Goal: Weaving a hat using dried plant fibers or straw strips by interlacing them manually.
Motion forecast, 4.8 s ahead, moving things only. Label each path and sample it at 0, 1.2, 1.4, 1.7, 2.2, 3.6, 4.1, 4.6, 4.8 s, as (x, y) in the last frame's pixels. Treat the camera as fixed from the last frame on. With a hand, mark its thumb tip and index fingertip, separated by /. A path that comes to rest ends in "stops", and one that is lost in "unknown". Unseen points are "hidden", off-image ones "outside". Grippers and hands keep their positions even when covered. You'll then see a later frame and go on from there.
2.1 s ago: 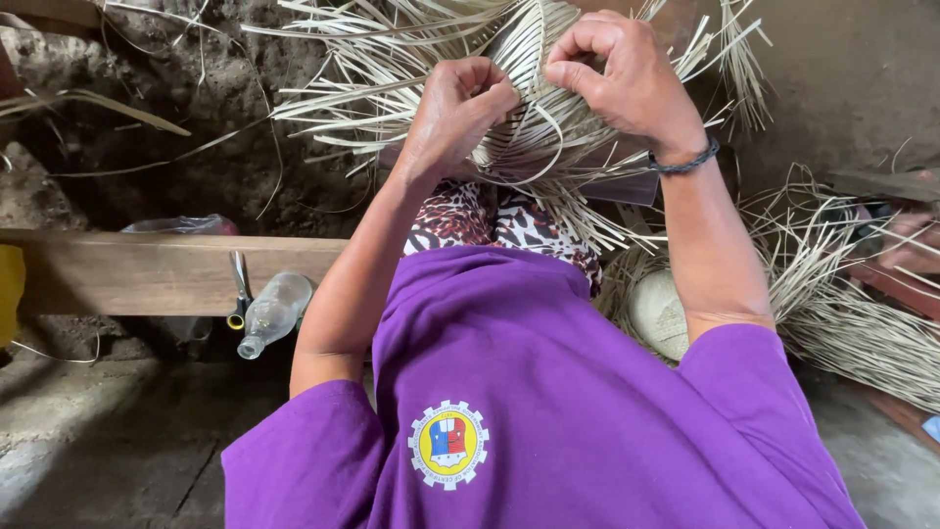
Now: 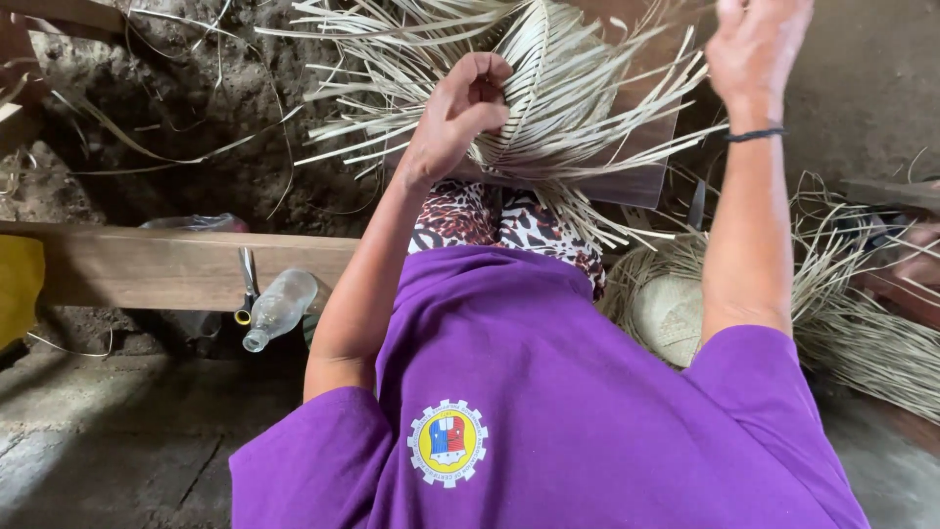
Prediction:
partly woven straw hat with long loose strands: (540, 85) (540, 94) (527, 109) (523, 107) (514, 88) (549, 107) (545, 91) stops
left hand: (501, 112)/(508, 76) (522, 98)/(495, 80) (507, 107)/(475, 91) (462, 194)/(440, 160) (475, 104)/(468, 67) (388, 110)/(412, 19) (449, 40)/(476, 61) (453, 22)/(472, 83) (457, 21)/(473, 76)
right hand: (759, 7)/(756, 3) (685, 39)/(694, 46) (832, 39)/(851, 12) (639, 63)/outside (454, 101)/outside (407, 127)/(359, 58) (471, 168)/(556, 96) (522, 127)/(553, 90) (535, 71)/(557, 57)

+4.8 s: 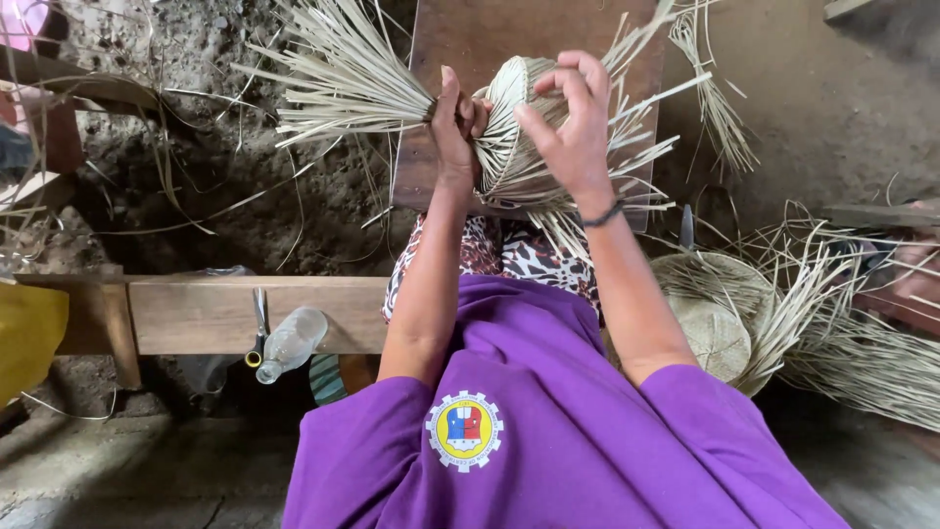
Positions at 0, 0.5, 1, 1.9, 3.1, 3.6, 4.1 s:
partly woven straw hat with long loose strands: (526, 126) (523, 129) (548, 136) (545, 126) (552, 123) (544, 128) (527, 223)
left hand: (450, 74)/(466, 118) (427, 76)/(452, 100) (455, 78)/(480, 123) (462, 74)/(469, 119) (480, 65)/(477, 100) (482, 61)/(471, 108) (534, 247)/(521, 262)
right hand: (517, 107)/(535, 96) (514, 36)/(537, 67) (508, 211)/(571, 110) (530, 65)/(547, 72) (567, 97)/(577, 100) (551, 75)/(560, 76) (594, 205)/(603, 204)

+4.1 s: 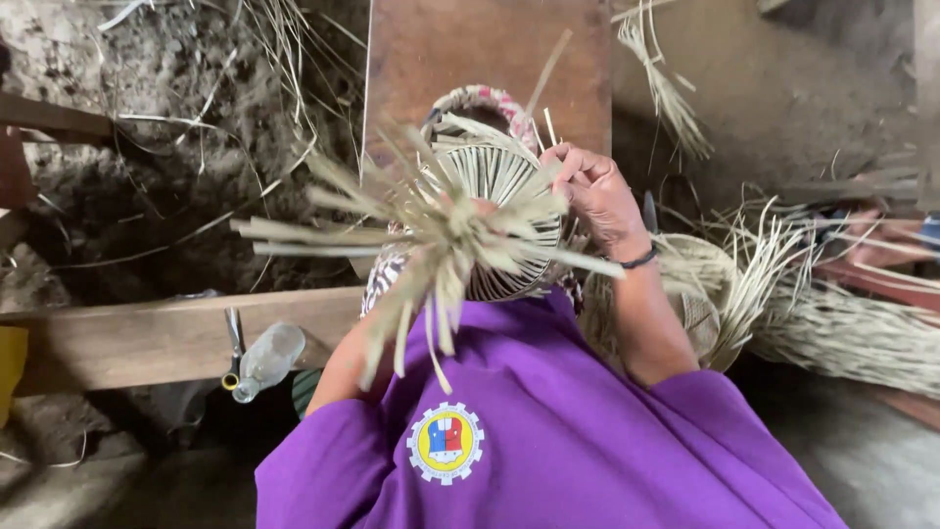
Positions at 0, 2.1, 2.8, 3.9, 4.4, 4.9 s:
partly woven straw hat with long loose strands: (492, 213) (569, 167) (521, 67) (504, 138) (498, 150) (502, 127)
left hand: (499, 234)/(490, 251) (510, 135)/(501, 159) (337, 26)/(375, 66) (370, 128)/(396, 149) (172, 148)/(127, 158) (476, 165)/(465, 151)
right hand: (555, 192)/(564, 190) (787, 115)/(791, 105) (583, 113)/(590, 63) (530, 199)/(517, 215) (609, 201)/(593, 184) (499, 171)/(518, 119)

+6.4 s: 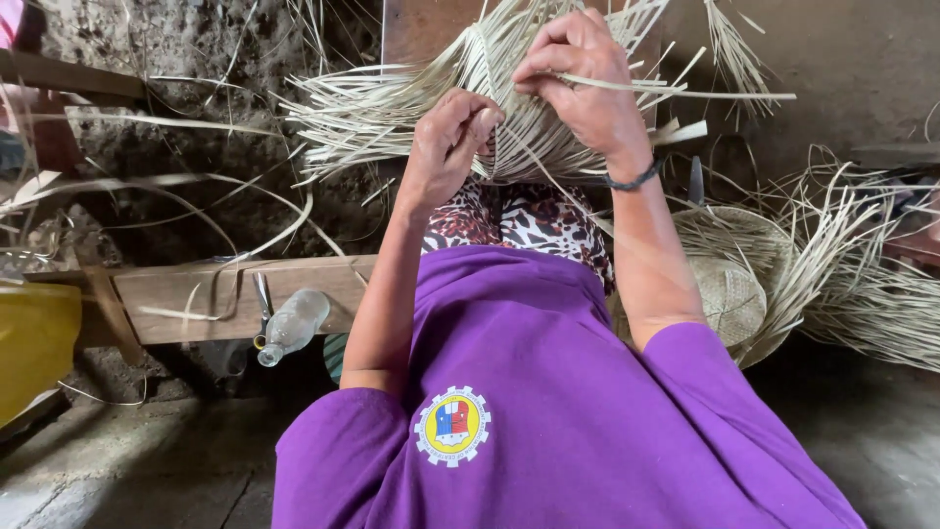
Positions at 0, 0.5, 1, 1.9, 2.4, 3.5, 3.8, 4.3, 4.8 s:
left hand: (494, 116)/(500, 115) (497, 109)/(485, 120) (498, 112)/(493, 111) (504, 116)/(496, 114) (500, 114)/(498, 107) (499, 98)/(495, 104) (501, 100)/(499, 101) (502, 103)/(499, 98) (498, 99)/(498, 88)
right hand: (512, 81)/(515, 78) (501, 133)/(509, 116) (532, 71)/(538, 81) (517, 83)/(548, 66) (503, 124)/(508, 112) (491, 125)/(501, 106) (531, 67)/(539, 74) (505, 89)/(512, 92) (496, 65)/(503, 68)

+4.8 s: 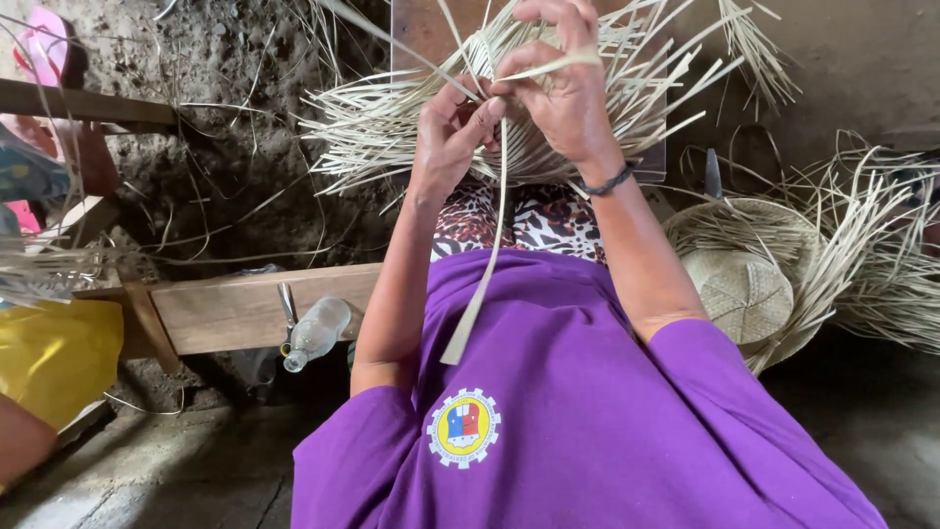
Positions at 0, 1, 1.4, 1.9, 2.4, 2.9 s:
left hand: (500, 107)/(501, 96) (508, 101)/(508, 93) (500, 95)/(501, 101) (496, 90)/(496, 95) (501, 96)/(494, 80) (496, 84)/(500, 76)
right hand: (498, 75)/(504, 77) (509, 88)/(519, 86) (512, 59)/(518, 58) (488, 104)/(499, 100) (515, 62)/(531, 64) (502, 54)/(507, 58)

